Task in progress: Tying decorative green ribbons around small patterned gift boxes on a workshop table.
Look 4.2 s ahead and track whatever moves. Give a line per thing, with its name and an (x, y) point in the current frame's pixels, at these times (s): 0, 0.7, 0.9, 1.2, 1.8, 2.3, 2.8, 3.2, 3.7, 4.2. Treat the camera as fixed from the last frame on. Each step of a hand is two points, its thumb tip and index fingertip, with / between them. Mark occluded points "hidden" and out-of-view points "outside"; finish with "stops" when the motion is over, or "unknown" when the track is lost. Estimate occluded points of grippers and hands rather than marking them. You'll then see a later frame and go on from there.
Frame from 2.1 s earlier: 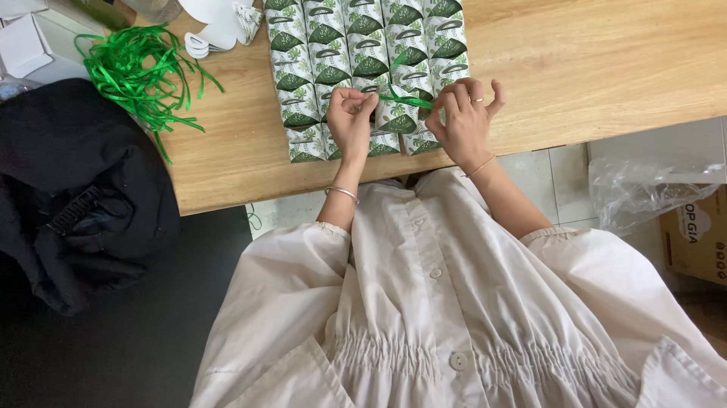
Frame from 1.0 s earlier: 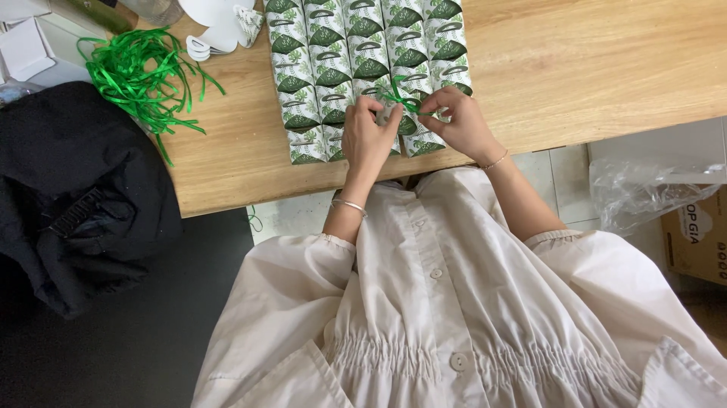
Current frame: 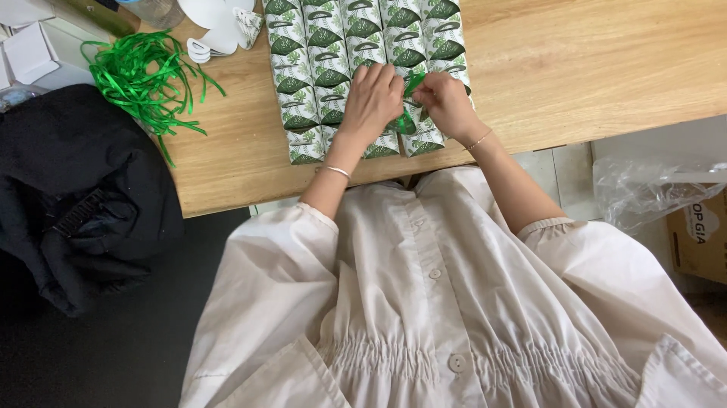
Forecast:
green and white patterned gift box: (404, 116) (408, 105) (409, 106) (401, 117) (400, 134) (403, 107) (411, 121) (405, 119) (396, 115) (396, 114)
green satin ribbon: (411, 91) (416, 71) (414, 75) (416, 89) (417, 110) (410, 75) (422, 94) (410, 97) (397, 95) (405, 95)
left hand: (395, 97)/(391, 89) (413, 119)/(400, 44) (411, 120)/(399, 62) (402, 131)/(401, 76) (402, 148)/(412, 94) (406, 115)/(392, 71) (416, 130)/(403, 74) (392, 104)/(395, 88) (380, 89)/(379, 88) (391, 70)/(391, 69)
right hand: (418, 95)/(424, 95) (430, 71)/(433, 51) (431, 74)/(420, 56) (437, 89)/(434, 75) (434, 118)/(420, 108) (431, 99)/(431, 92) (432, 98)/(424, 62) (422, 98)/(419, 91) (403, 107)/(403, 77) (411, 119)/(408, 113)

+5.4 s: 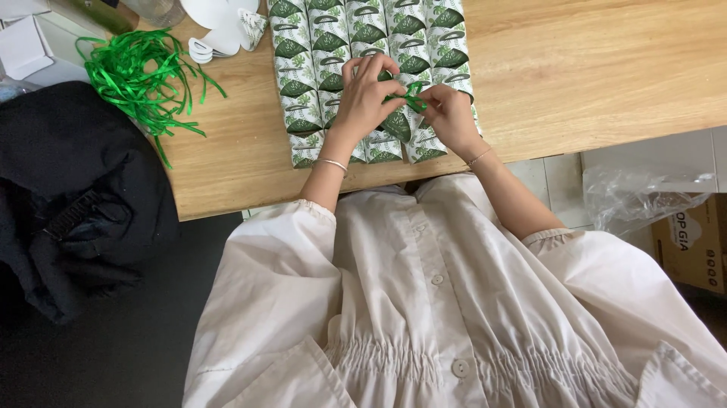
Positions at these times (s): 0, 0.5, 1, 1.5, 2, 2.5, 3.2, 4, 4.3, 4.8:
green and white patterned gift box: (398, 119) (410, 106) (424, 86) (419, 88) (418, 99) (425, 90) (434, 84) (454, 63) (499, 45) (493, 12)
green satin ribbon: (412, 97) (424, 77) (433, 59) (424, 66) (423, 71) (435, 58) (436, 56) (474, 47) (514, 32) (502, 2)
left hand: (403, 104)/(399, 95) (409, 88)/(410, 76) (412, 79)/(400, 33) (390, 78)/(366, 63) (422, 56)/(414, 60) (433, 92)/(427, 86) (442, 86)/(435, 82) (448, 149)/(460, 134) (416, 174)/(425, 166) (382, 198)/(387, 191)
right hand: (420, 106)/(421, 102) (438, 86)/(437, 85) (457, 61)/(456, 59) (448, 68)/(451, 67) (442, 75)/(443, 70) (454, 64)/(454, 64) (454, 66)/(454, 68) (490, 54)/(491, 52) (530, 32)/(528, 30) (512, 1)/outside

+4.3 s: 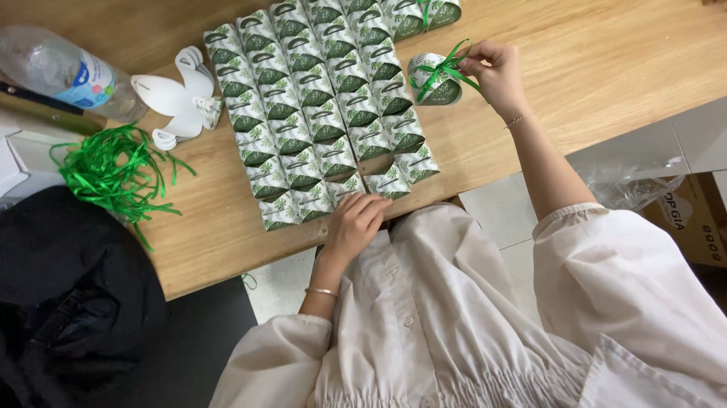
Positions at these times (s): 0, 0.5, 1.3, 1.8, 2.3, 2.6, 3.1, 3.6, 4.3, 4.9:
green and white patterned gift box: (434, 79) (426, 48) (452, 45) (445, 35) stops
green satin ribbon: (441, 69) (429, 41) (452, 35) (439, 31) stops
green and white patterned gift box: (404, 19) (404, 19) (404, 19) (404, 19) (401, 25) (409, 105) (390, 130) (363, 150) (353, 145) (353, 145)
left hand: (381, 210)/(387, 201) (353, 239)/(357, 231) (353, 240)/(356, 232) (356, 240)/(359, 234) (341, 241)/(344, 235) (315, 221)/(317, 213) (380, 178)/(373, 161) (299, 202)/(285, 194) (160, 185)/(146, 182) (193, 196)/(192, 197)
right hand: (462, 61)/(459, 59) (443, 33)/(442, 32) (469, 26)/(463, 22) outside (413, 19)/(413, 14) (415, 90)/(413, 87) (395, 126)/(390, 124) (360, 146)/(354, 147) (402, 170)/(394, 162) (346, 169)/(337, 160)

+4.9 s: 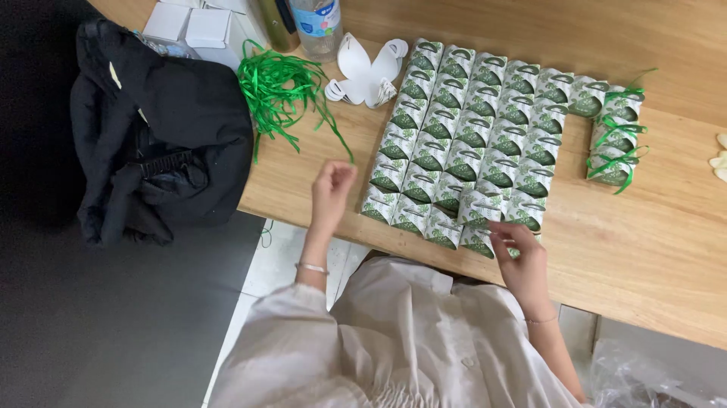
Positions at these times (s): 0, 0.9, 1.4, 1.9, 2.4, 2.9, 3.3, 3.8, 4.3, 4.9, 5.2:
green and white patterned gift box: (480, 211) (480, 211) (494, 229) (501, 233) (514, 237) (524, 238) (530, 245) (550, 244) stops
green satin ribbon: (338, 136) (508, 238) (502, 237) (505, 234) (502, 250) (505, 251) (506, 230) (505, 232) (502, 224) (526, 260) (521, 259)
left hand: (354, 171)/(351, 170) (489, 207)/(486, 201) (503, 211)/(514, 206) (509, 222)/(516, 218) (498, 230)/(512, 224) (507, 225)/(503, 222) (502, 192)/(487, 189) (473, 177)/(464, 179) (455, 146)/(447, 154) (505, 240)/(496, 249) (521, 343)/(509, 331)
right hand: (493, 236)/(491, 224) (519, 247)/(517, 253) (510, 244)/(505, 250) (513, 237)/(506, 243) (514, 235)/(504, 241) (514, 240)/(507, 241) (503, 265)/(516, 257) (523, 243)/(513, 246) (518, 248)/(505, 249) (531, 243)/(512, 251) (514, 263)/(504, 264)

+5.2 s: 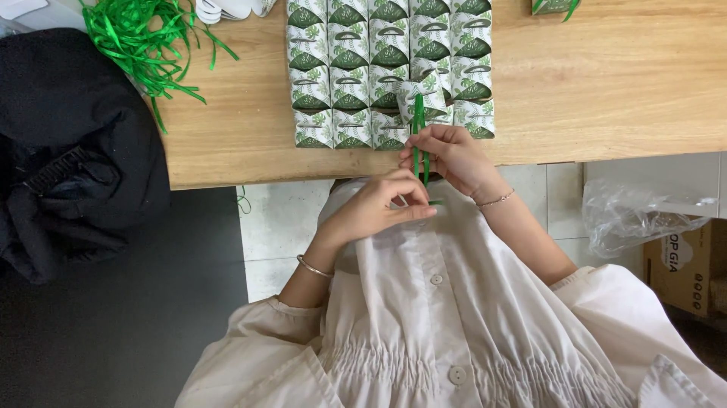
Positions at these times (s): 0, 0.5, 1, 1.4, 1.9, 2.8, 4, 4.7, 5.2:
green satin ribbon: (419, 130) (425, 150) (429, 146) (412, 140) (414, 138) (425, 126) (421, 123) (428, 110) (423, 114)
left hand: (431, 215)/(420, 208) (422, 115)/(435, 126) (416, 128)/(422, 133) (410, 129)/(419, 139) (411, 131)/(417, 140) (418, 120)/(419, 126) (411, 116)/(412, 127) (401, 123)/(401, 129) (373, 109)/(362, 124)
right hand: (420, 137)/(412, 142) (431, 142)/(418, 150) (439, 145)/(427, 156) (422, 142)/(424, 144) (420, 125)/(419, 124) (431, 130)/(429, 114) (432, 126)/(432, 117) (459, 106)/(458, 109) (477, 112)/(470, 113)

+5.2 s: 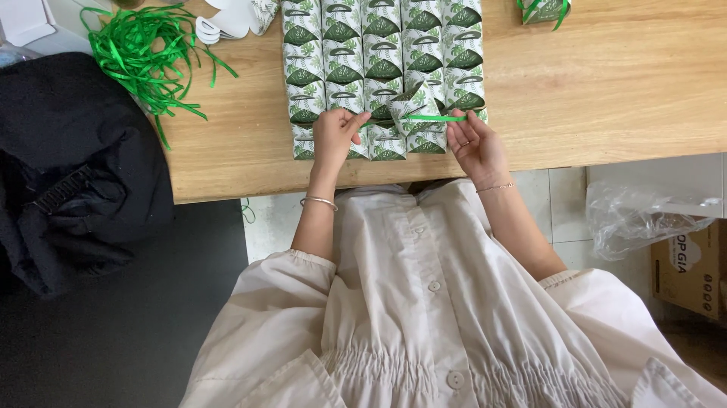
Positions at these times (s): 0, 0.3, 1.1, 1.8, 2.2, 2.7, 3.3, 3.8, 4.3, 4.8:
green and white patterned gift box: (415, 109) (416, 109) (419, 109) (399, 115) (397, 117) stops
green satin ribbon: (418, 117) (418, 111) (412, 111) (406, 113) (398, 115) (394, 102) (405, 103) (396, 102) (390, 104) (394, 116)
left hand: (368, 114)/(358, 129) (364, 101)/(353, 117) (395, 118)/(389, 119) (378, 113)/(384, 123) (362, 122)/(371, 129) (379, 111)/(386, 100) (397, 110)/(395, 101) (400, 113)/(392, 73) (395, 107)/(385, 100) (397, 107)/(386, 105)
right hand: (472, 113)/(465, 114) (479, 107)/(476, 107) (431, 116)/(442, 111) (440, 131)/(446, 133) (425, 135)/(425, 132) (405, 104)/(404, 92) (411, 97)/(409, 88) (405, 99)/(404, 86) (400, 103)/(395, 88) (395, 106)/(399, 101)

